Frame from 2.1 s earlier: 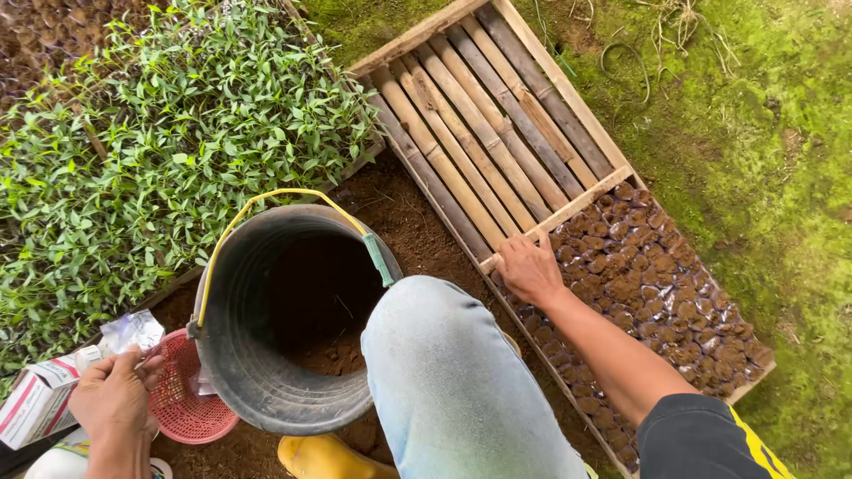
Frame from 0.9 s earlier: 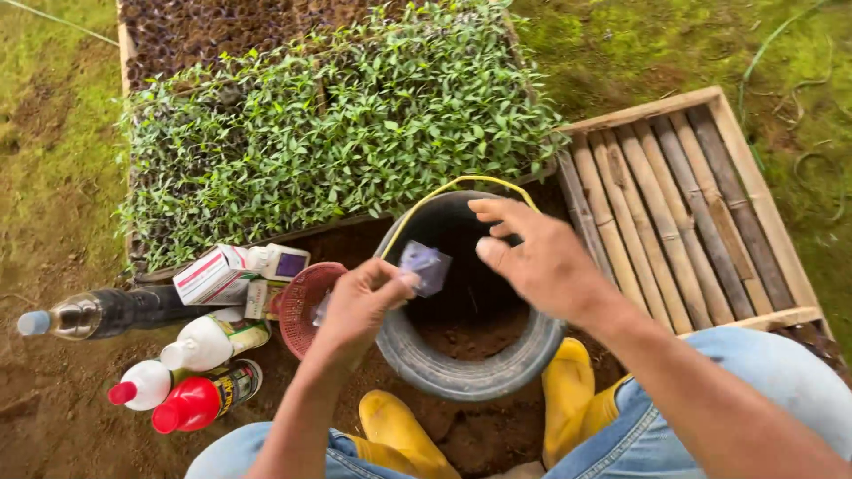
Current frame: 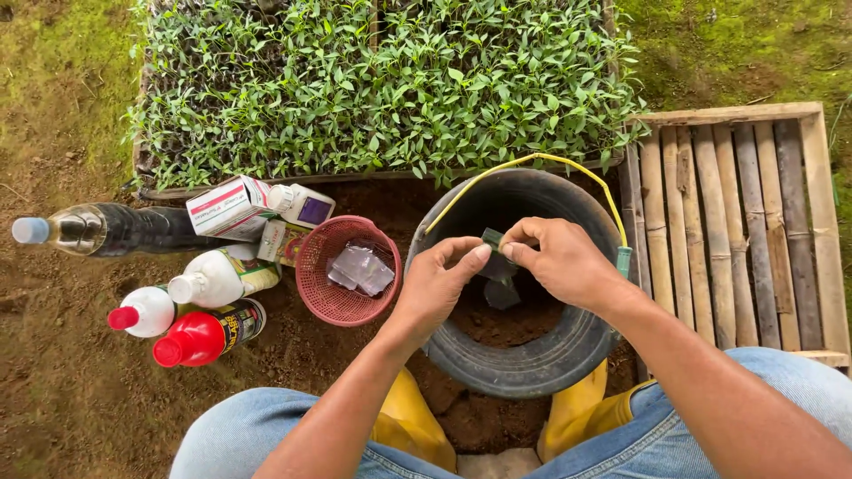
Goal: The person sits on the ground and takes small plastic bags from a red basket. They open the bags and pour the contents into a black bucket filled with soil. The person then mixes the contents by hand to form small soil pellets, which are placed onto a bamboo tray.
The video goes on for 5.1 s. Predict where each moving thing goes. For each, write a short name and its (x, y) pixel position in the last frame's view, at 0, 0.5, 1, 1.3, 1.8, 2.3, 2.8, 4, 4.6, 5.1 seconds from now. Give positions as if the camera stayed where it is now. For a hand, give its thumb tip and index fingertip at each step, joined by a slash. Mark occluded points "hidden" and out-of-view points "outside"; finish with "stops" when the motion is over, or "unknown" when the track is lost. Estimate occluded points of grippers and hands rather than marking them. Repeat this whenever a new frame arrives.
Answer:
left hand: (491, 249)/(486, 245) (482, 251)/(485, 262) (482, 249)/(485, 257) (482, 245)/(488, 270) (480, 245)/(481, 245) (486, 242)/(480, 252) (490, 254)/(475, 265) (488, 254)/(485, 258) (469, 242)/(472, 235) (472, 250)/(479, 239)
right hand: (508, 247)/(502, 250) (506, 237)/(500, 252) (494, 237)/(490, 254) (497, 231)/(496, 264) (497, 238)/(488, 243) (499, 236)/(490, 241) (490, 244)/(493, 244) (498, 240)/(499, 248) (506, 230)/(496, 240) (508, 230)/(497, 242)

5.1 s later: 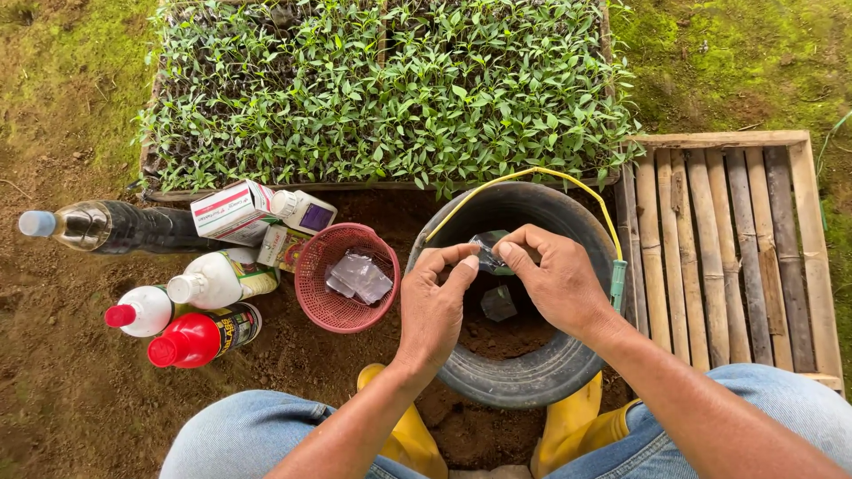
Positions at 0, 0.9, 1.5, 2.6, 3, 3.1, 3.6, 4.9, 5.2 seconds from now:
small clear plastic bag: (491, 251) (482, 256) (483, 260) (506, 265) (505, 264) (504, 266) (508, 272) (452, 265) (462, 272)
left hand: (472, 256)/(480, 246) (471, 252)/(481, 251) (467, 249)/(476, 249) (480, 251)/(484, 255) (482, 254)/(488, 259) (480, 254)/(486, 263) (484, 258)/(504, 268) (448, 303)/(456, 285) (454, 307)/(464, 289)
right hand: (508, 238)/(497, 250) (502, 244)/(492, 260) (500, 246)/(493, 262) (500, 246)/(479, 248) (497, 245)/(495, 259) (502, 247)/(498, 259) (499, 242)/(497, 253) (450, 279)/(452, 285) (502, 229)/(497, 248)

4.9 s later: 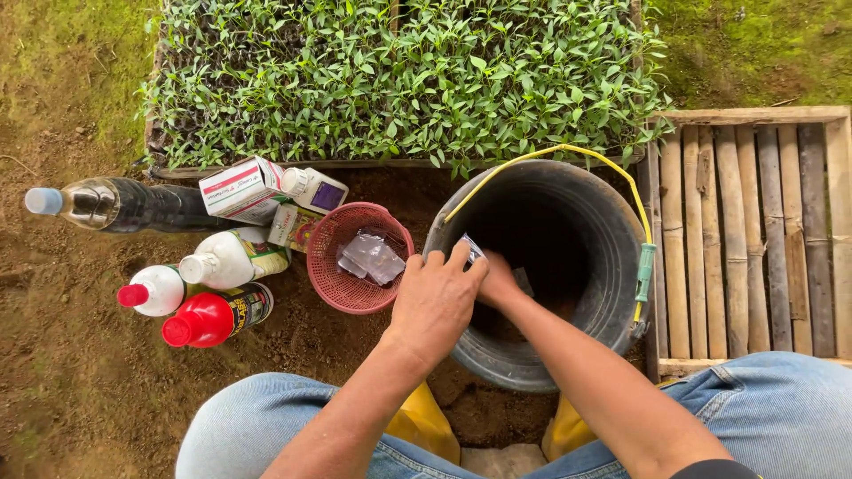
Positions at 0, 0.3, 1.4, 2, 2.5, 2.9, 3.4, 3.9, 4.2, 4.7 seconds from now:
small clear plastic bag: (471, 249) (481, 256) (501, 250) (473, 233) (478, 236) (493, 247) (506, 261) (511, 266) (509, 265) (511, 259)
left hand: (466, 287)/(475, 269) (472, 292)/(483, 273) (498, 284)/(507, 262) (476, 286)/(481, 257) (471, 269)/(486, 254) (476, 280)/(496, 261) (496, 296)/(505, 284) (502, 299)/(512, 291) (499, 298)/(509, 292) (499, 296)/(510, 274)
right hand: (464, 261)/(466, 267) (522, 211)/(517, 231) (550, 262)/(507, 256) (528, 252)/(517, 231) (470, 310)/(473, 299) (504, 270)/(502, 278) (561, 196)/(552, 240) (577, 198)/(560, 259) (571, 203)/(549, 256) (554, 277)/(515, 273)

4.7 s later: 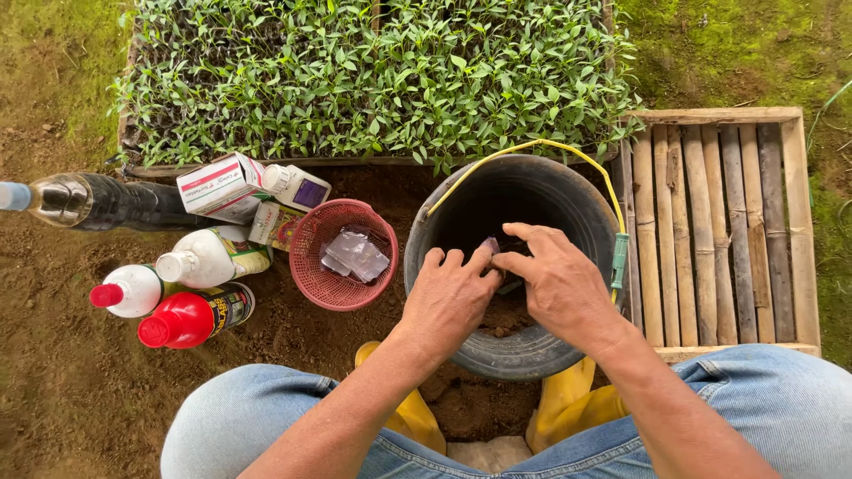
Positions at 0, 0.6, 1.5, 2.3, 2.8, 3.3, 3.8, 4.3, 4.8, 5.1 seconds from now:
small clear plastic bag: (491, 249) (499, 250) (504, 247) (476, 236) (488, 241) (488, 245) stops
left hand: (481, 285)/(491, 264) (479, 278)/(504, 248) (490, 270)/(509, 234) (459, 275)/(481, 253) (476, 280)/(492, 259) (477, 285)/(493, 261) (478, 285)/(492, 262) (482, 289)/(495, 266) stops
right hand: (533, 265)/(496, 262) (504, 299)/(509, 294) (465, 322)/(465, 317) (537, 227)/(518, 206) (520, 223)/(518, 236) (529, 214)/(521, 240) (526, 222)/(513, 228) (511, 228)/(506, 236) (500, 245)/(485, 235) (507, 249)/(488, 230)

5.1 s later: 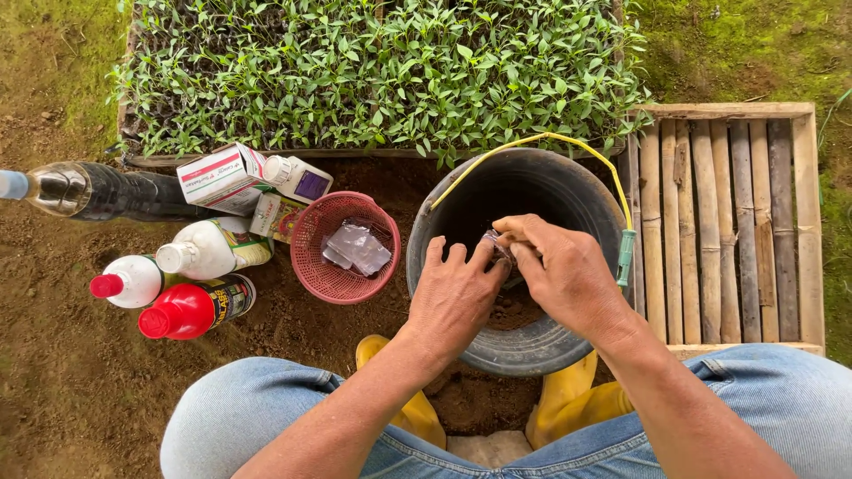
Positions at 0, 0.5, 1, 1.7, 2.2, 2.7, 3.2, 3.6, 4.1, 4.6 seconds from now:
small clear plastic bag: (495, 243) (494, 249) (499, 245) (499, 233) (500, 228) (503, 237) (486, 232) (469, 216) (471, 214) (484, 229)
left hand: (488, 281)/(499, 264) (491, 273)/(498, 259) (461, 225)/(508, 245) (478, 215)/(518, 226) (481, 213)/(507, 235) (485, 208)/(514, 230) (465, 194)/(505, 219) (445, 182)/(487, 202) (448, 182)/(489, 201) (464, 197)/(502, 218)
right hand: (511, 244)/(492, 226) (479, 268)/(467, 233) (493, 260)/(475, 222) (528, 239)/(515, 207) (509, 245)/(504, 240) (529, 245)/(508, 233) (547, 223)/(527, 202) (465, 274)/(458, 258) (456, 309)/(468, 311) (603, 150)/(588, 197)

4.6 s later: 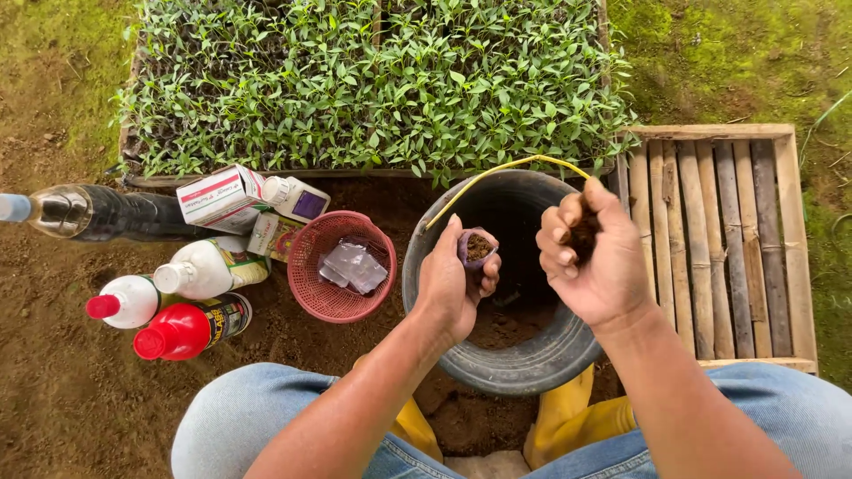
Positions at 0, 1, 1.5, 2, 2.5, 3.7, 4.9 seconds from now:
small clear plastic bag: (477, 250) (492, 269) (495, 270) (488, 259) (475, 251) (482, 255) (514, 262)
left hand: (457, 220)/(494, 239) (478, 234)/(507, 261) (482, 233)/(508, 261) (478, 224)/(504, 251) (460, 220)/(493, 241) (463, 219)/(506, 235) (476, 223)/(543, 253)
right hand: (589, 176)/(576, 221) (558, 179)/(542, 237) (559, 180)/(541, 245) (529, 246)/(496, 198) (490, 314)/(483, 247) (520, 271)/(539, 205) (512, 273)/(505, 238)

